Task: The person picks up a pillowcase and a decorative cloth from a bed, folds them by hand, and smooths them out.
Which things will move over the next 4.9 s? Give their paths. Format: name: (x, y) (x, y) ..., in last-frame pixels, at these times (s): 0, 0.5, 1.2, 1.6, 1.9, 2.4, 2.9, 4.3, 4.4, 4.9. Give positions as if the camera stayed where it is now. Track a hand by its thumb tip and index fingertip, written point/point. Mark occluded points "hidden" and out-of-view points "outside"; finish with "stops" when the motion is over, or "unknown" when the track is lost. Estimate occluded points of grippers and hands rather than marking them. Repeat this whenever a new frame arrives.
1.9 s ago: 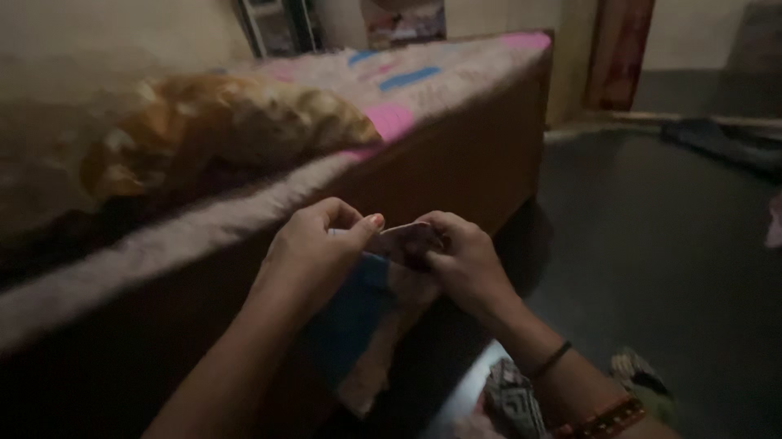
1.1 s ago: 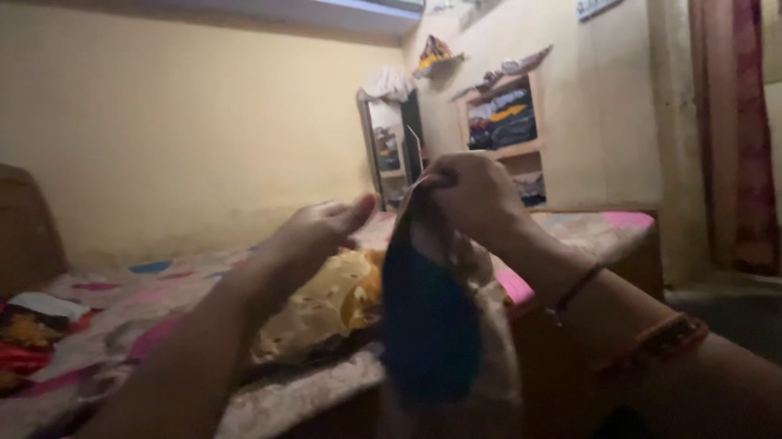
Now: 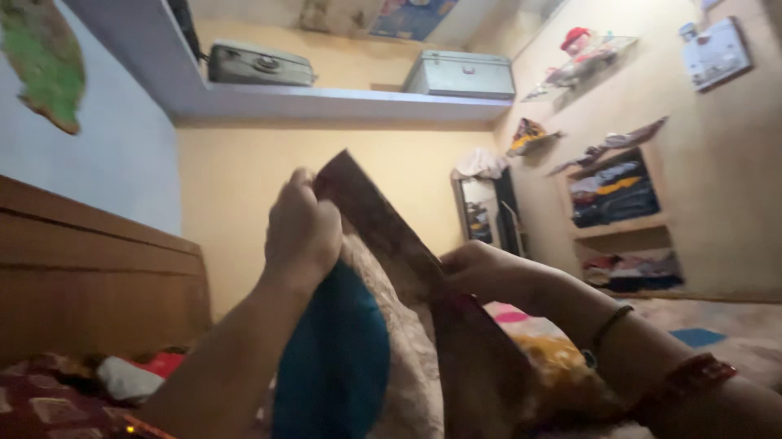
beige pillowcase with pink and blue leaves: (397, 335) (362, 324) (331, 369) (314, 378) (352, 365) (390, 367) (408, 372) (396, 336) (398, 345) (401, 309)
left hand: (318, 196)/(318, 177) (257, 224)/(258, 215) (213, 264)/(209, 251) (202, 263)/(205, 263) (297, 250)/(278, 247) (364, 289)/(374, 284) (308, 334)/(299, 272) (290, 260)/(267, 247) (286, 267)/(263, 268) (317, 235)/(314, 224)
right hand: (435, 286)/(429, 294) (403, 254)/(398, 257) (380, 279)/(378, 285) (385, 281)/(380, 289) (390, 274)/(386, 286) (406, 258)/(401, 269) (483, 298)/(488, 292) (485, 249)/(472, 224) (480, 262)/(471, 244) (469, 221)/(465, 194)

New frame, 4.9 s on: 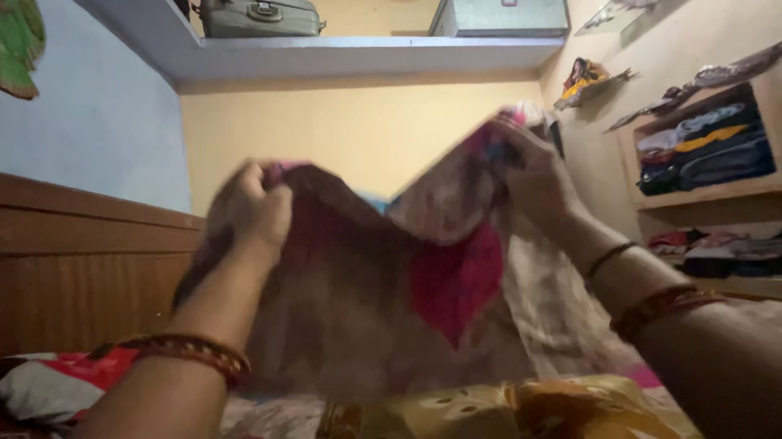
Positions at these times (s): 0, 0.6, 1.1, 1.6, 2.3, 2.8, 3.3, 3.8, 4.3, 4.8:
beige pillowcase with pink and blue leaves: (397, 287) (387, 343) (373, 397) (359, 398) (363, 397) (368, 396) (346, 380) (355, 378) (356, 398) (387, 384)
left hand: (285, 188)/(283, 174) (202, 375)/(203, 359) (379, 393)/(385, 364) (502, 372)/(502, 364) (521, 376)/(498, 355) (489, 367)/(488, 342) (424, 336)/(429, 348) (452, 335)/(455, 334) (467, 339)/(461, 317) (511, 369)/(478, 301)
right hand: (495, 162)/(490, 121) (551, 310)/(543, 296) (559, 374)/(539, 371) (529, 357)/(536, 349) (538, 353)/(527, 342) (559, 344)/(561, 327) (543, 349)/(546, 321) (536, 291)/(533, 287) (484, 356)/(487, 313) (555, 304)/(557, 292)

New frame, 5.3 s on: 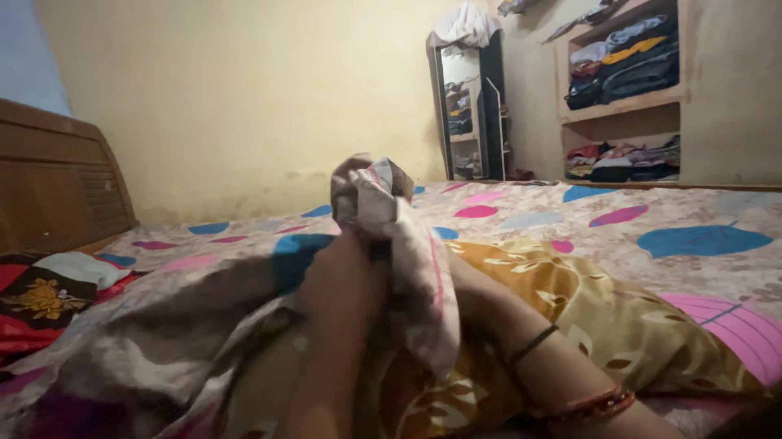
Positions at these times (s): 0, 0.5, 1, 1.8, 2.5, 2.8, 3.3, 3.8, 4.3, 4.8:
beige pillowcase with pink and blue leaves: (287, 299) (401, 240) (398, 231) (541, 178) (238, 243) (246, 241) (266, 232) (252, 241) (256, 247) (260, 250)
left hand: (388, 248)/(361, 244) (445, 266)/(393, 180) (384, 252)/(365, 231) (428, 225)/(435, 229) (368, 196)/(389, 181) (296, 210)/(318, 193) (221, 221)/(246, 204) (282, 211)/(297, 208) (301, 209)/(300, 206) (313, 257)/(287, 267)
right hand: (412, 273)/(400, 249) (458, 206)/(445, 205) (421, 240)/(406, 231) (493, 141)/(468, 158) (341, 160)/(342, 158) (397, 225)/(374, 204) (449, 196)/(433, 182) (452, 196)/(445, 172) (443, 216)/(429, 203) (417, 235)/(425, 197)

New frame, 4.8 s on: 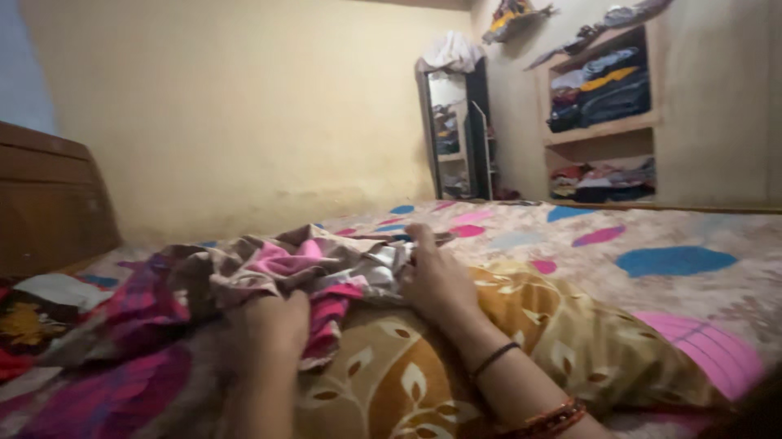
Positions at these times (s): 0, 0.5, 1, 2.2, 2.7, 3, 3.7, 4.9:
beige pillowcase with pink and blue leaves: (244, 287) (257, 288) (254, 293) (238, 293) (226, 294) (210, 296) (269, 316) (197, 334)
golden leaf-patterned pillow: (477, 354) (477, 354) (477, 354) (477, 354) (491, 359) (490, 346) (512, 280) (474, 329)
left hand: (299, 292)/(272, 302) (253, 310)/(235, 320) (254, 316)/(240, 306) (214, 306)/(233, 293) (200, 333)/(206, 343) (189, 337)/(185, 350) (221, 350)/(169, 358) (325, 341)/(326, 332)
right hand: (405, 268)/(412, 231) (375, 303)/(384, 299) (373, 319)/(368, 305) outside/(218, 417) (296, 344)/(292, 335) (400, 281)/(381, 286) (561, 165)/(537, 172) (438, 241)/(423, 241)

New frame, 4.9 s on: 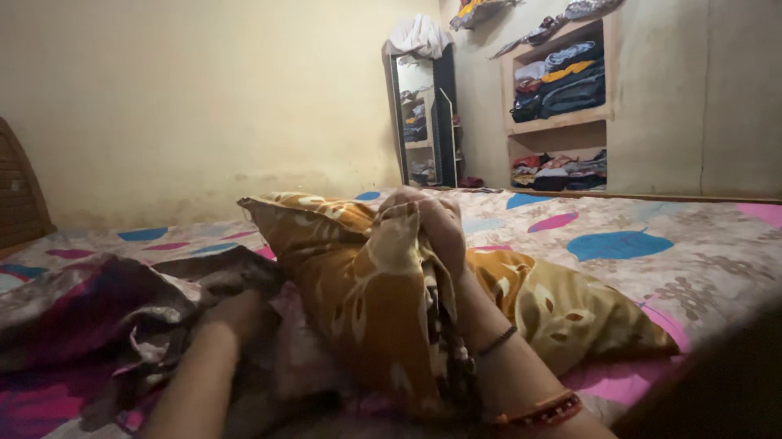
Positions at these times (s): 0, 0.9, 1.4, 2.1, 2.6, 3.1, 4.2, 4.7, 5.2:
beige pillowcase with pink and blue leaves: (153, 311) (109, 322) (140, 307) (147, 321) (157, 312) (183, 249) (181, 237) (181, 244) (215, 235)
golden leaf-patterned pillow: (446, 299) (447, 317) (458, 303) (452, 328) (465, 317) (465, 310) (405, 314) stops
left hand: (294, 315)/(296, 306) (263, 314)/(271, 319) (198, 223)/(197, 234) (276, 296)/(277, 281) (221, 264)/(204, 274) (177, 241)/(170, 249) (61, 254)/(45, 240) (125, 231)/(102, 237) (139, 252)/(100, 240)
right hand: (408, 208)/(393, 209) (266, 256)/(271, 230) (351, 211)/(325, 192) (271, 274)/(288, 238) (305, 250)/(304, 237) (330, 250)/(315, 236) (336, 158)/(330, 150) (287, 228)/(281, 212) (355, 171)/(352, 148)

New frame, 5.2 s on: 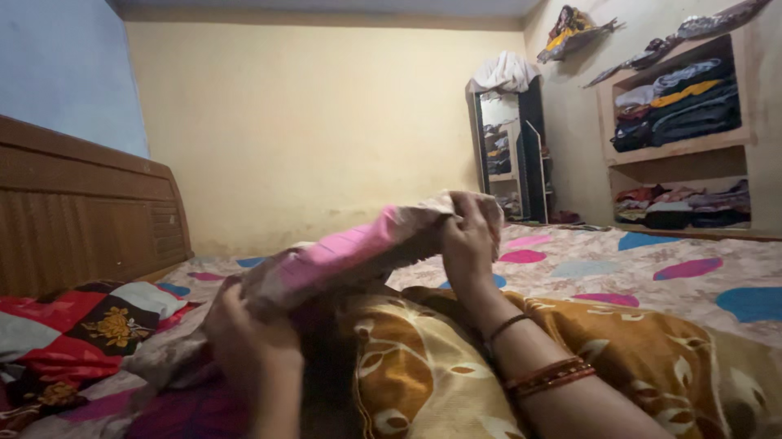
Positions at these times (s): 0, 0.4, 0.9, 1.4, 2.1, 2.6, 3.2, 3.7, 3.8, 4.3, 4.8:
beige pillowcase with pink and blue leaves: (324, 274) (327, 269) (294, 301) (261, 256) (258, 308) (264, 319) (254, 321) (272, 332) (277, 326) (261, 318) (260, 328)
golden leaf-patterned pillow: (538, 372) (538, 372) (538, 372) (538, 372) (538, 372) (516, 355) (548, 352) (560, 332) (558, 338) (539, 356) (544, 362)
left hand: (263, 287)/(235, 276) (234, 267)/(263, 257) (272, 276)/(253, 272) (232, 251)/(208, 236) (354, 271)/(339, 264) (275, 271)/(271, 268) (305, 275)/(292, 263) (340, 278)/(340, 291) (323, 254)/(325, 263) (299, 218)/(301, 229) (298, 230)/(297, 229)
right hand: (451, 216)/(447, 194) (416, 258)/(436, 201) (400, 276)/(405, 256) (354, 290)/(358, 248) (396, 256)/(388, 243) (346, 329)/(312, 328) (405, 261)/(398, 260) (453, 220)/(460, 232) (449, 236)/(450, 240) (390, 317)/(377, 323) (373, 294)/(358, 296)

